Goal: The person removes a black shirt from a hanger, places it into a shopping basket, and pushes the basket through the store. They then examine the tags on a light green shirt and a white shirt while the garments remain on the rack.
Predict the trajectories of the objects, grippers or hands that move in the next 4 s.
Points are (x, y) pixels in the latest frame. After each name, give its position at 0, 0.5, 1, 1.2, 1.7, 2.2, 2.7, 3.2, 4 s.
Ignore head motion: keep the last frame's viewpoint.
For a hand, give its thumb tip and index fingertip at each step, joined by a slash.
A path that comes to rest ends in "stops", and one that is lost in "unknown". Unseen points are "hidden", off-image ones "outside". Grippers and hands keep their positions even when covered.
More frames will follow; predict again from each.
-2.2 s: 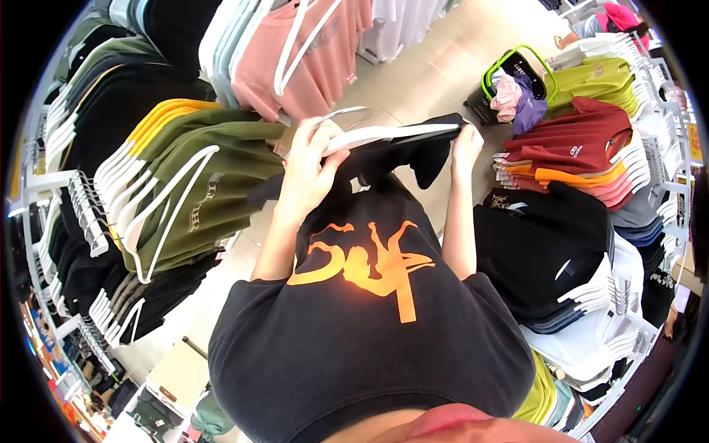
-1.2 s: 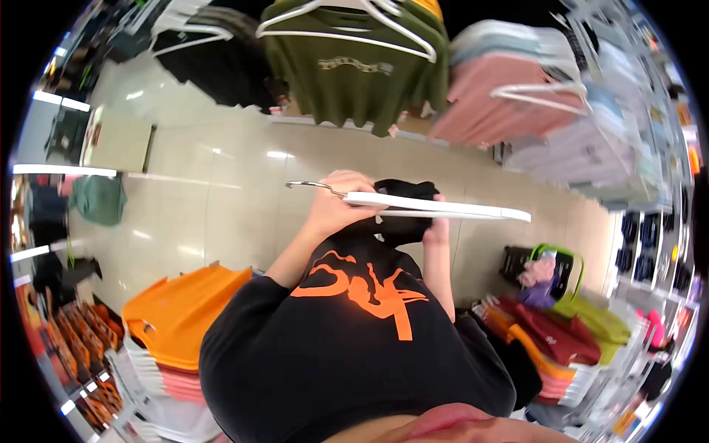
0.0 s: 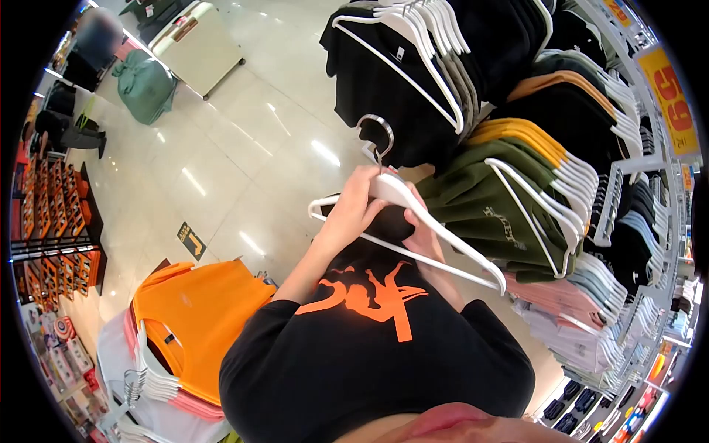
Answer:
black shirt: (390, 221) (394, 76) (379, 93) (379, 124) (380, 151) (435, 210) (504, 295) (493, 391) (516, 416)
white clothes hanger: (399, 202) (400, 80) (386, 70) (379, 55) (386, 57) (386, 57) (386, 57) (386, 57) hidden
left hand: (384, 201)/(384, 169) (389, 55)/(398, 25) (380, 47)/(382, 23) (371, 46)/(367, 23) (364, 165)/(373, 154) (453, 152)/(464, 153) (542, 252)/(536, 244) (488, 393)/(495, 382) (489, 406)/(491, 410)
right hand: (406, 210)/(403, 194) (417, 59)/(404, 52) (388, 81)/(404, 83) (397, 128)/(405, 134) (394, 132)/(403, 151) (491, 279)/(502, 274) (538, 341)/(534, 336) (476, 394)/(491, 390) (522, 425)/(536, 423)

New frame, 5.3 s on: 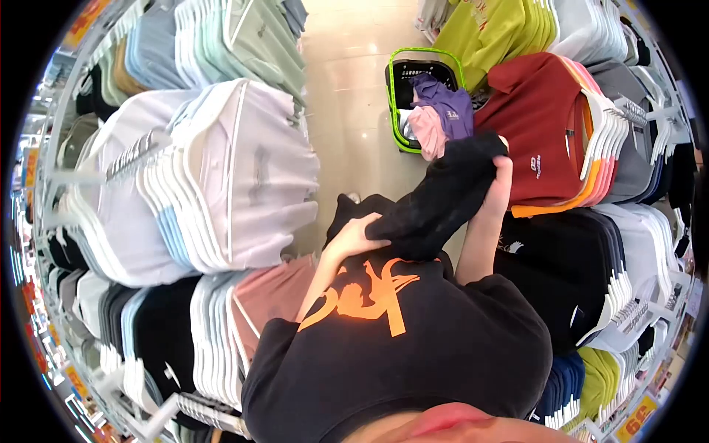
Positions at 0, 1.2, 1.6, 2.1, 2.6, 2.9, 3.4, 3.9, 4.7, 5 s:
black shirt: (441, 197) (464, 66) (431, 56) (425, 57) (428, 63) (428, 73) (428, 94) (426, 113) stops
left hand: (388, 243)/(384, 221) (432, 40)/(438, 37) (416, 58)/(417, 59) (403, 55)/(407, 53) (411, 55)/(420, 54) (419, 73)/(433, 73) (417, 79)/(421, 85) (410, 57)/(410, 61) (403, 98)/(401, 104) (395, 113)/(395, 119)
right hand: (494, 155)/(486, 143) (503, 13)/(516, 14) (464, 1)/outside (425, 24)/(429, 20) (433, 46)/(439, 45) (436, 72)/(442, 75) (418, 134)/(422, 149) (406, 101)/(412, 105) (319, 91)/(319, 97) (321, 118)/(321, 123)

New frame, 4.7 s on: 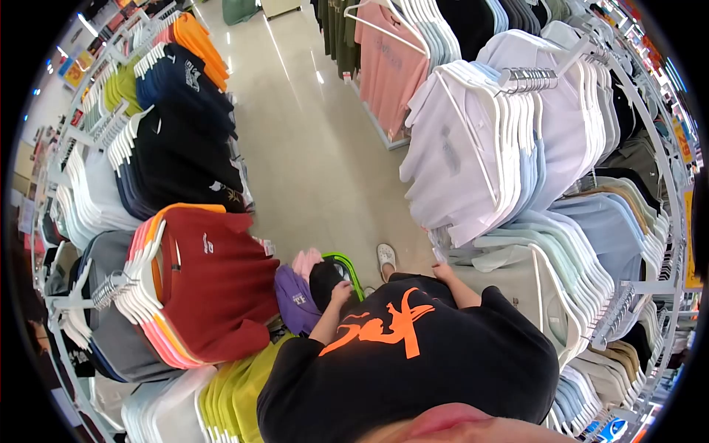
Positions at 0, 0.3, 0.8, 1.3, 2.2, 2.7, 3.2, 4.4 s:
black shopping basket with green handle: (323, 290) (323, 290) (323, 290) (323, 290) (323, 290) (323, 290) (323, 290) (332, 326)
left hand: (349, 286)/(350, 282) (354, 275)/(353, 272) (328, 232)/(327, 234) (338, 147)/(340, 150) (376, 231)/(376, 234) (390, 226)/(388, 228) (383, 240)/(382, 243) (362, 335)/(365, 334)
right hand: (433, 269)/(431, 266) (421, 238)/(419, 235) (431, 225)/(430, 222) (397, 245)/(398, 244) (338, 288)/(342, 289) (308, 263)/(310, 266) (295, 226)/(297, 229) (291, 275)/(294, 280)

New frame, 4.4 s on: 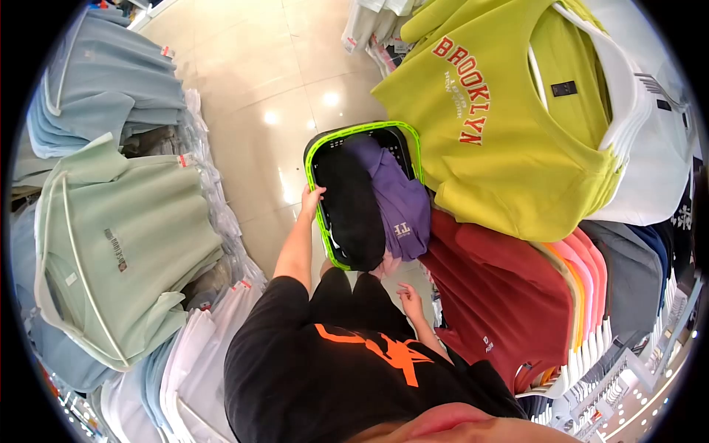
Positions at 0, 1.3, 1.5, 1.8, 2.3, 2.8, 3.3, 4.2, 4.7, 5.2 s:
black shopping basket with green handle: (366, 194) (403, 390) (406, 385) (406, 359) (374, 272) (324, 168) (345, 283) (340, 390) (351, 403) (373, 392)
left hand: (324, 187)/(319, 185) (391, 396)/(394, 391) (396, 390)/(402, 385) (409, 376)/(409, 368) (392, 338)/(393, 330) (324, 300)/(320, 291) (321, 327)/(318, 321) (322, 405)/(320, 401) (366, 411)/(365, 405) (386, 399)/(384, 395)
right hand: (403, 292)/(402, 282) (432, 380)/(435, 374) (427, 381)/(425, 374) (438, 365)/(436, 363) (429, 330)/(427, 329) (362, 301)/(361, 291) (357, 332)/(356, 320) (356, 393)/(355, 387) (406, 401)/(406, 398) (431, 381)/(431, 378)

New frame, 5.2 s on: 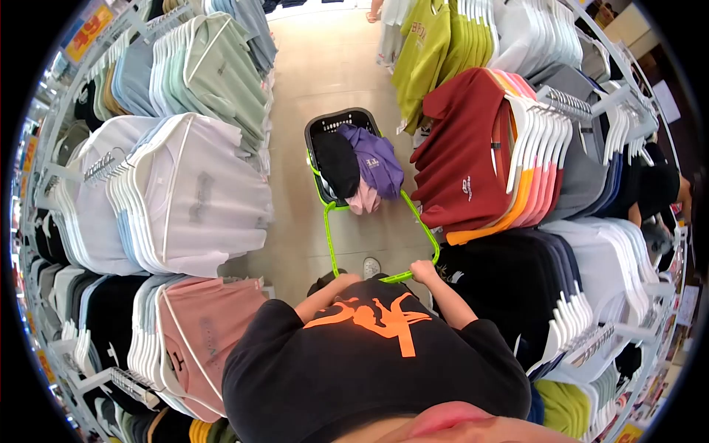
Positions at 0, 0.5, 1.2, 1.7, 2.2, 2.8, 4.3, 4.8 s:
black shopping basket with green handle: (349, 157) (332, 103) (316, 39) (308, 12) outside outside (204, 25) (184, 44)
left hand: (359, 289)/(357, 288) (341, 216)/(339, 212) (335, 110)/(332, 111) (339, 45)/(338, 48) (341, 1)/(340, 7) outside outside/(233, 2) (208, 18)/(209, 20)
right hand: (417, 274)/(416, 273) (395, 201)/(393, 199) (376, 88)/(377, 88) (370, 30)/(370, 30) outside outside outside (197, 17)/(196, 18)

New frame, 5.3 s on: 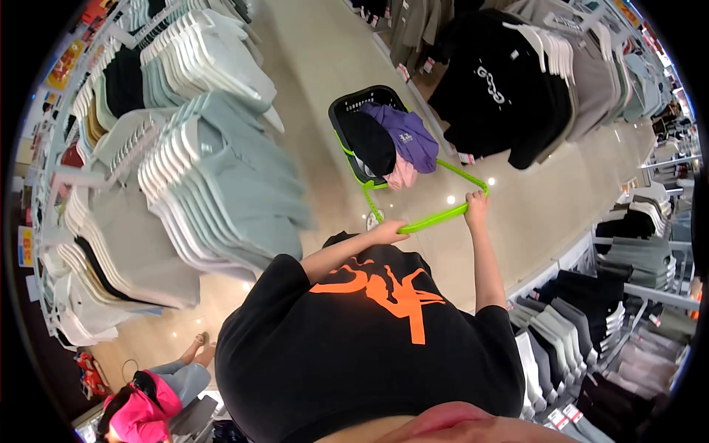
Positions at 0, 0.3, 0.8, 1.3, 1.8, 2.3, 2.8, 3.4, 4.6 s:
black shopping basket with green handle: (376, 135) (377, 96) (359, 39) (334, 8) outside outside outside outside outside
left hand: (408, 238)/(404, 231) (412, 193)/(412, 186) (394, 121)/(394, 115) (336, 78)/(338, 75) (298, 42)/(300, 42) (310, 6)/(311, 6) outside outside outside
right hand: (468, 204)/(467, 199) (472, 165)/(469, 160) (449, 90)/(448, 90) (394, 66)/(395, 66) (350, 33)/(350, 35) outside outside outside outside

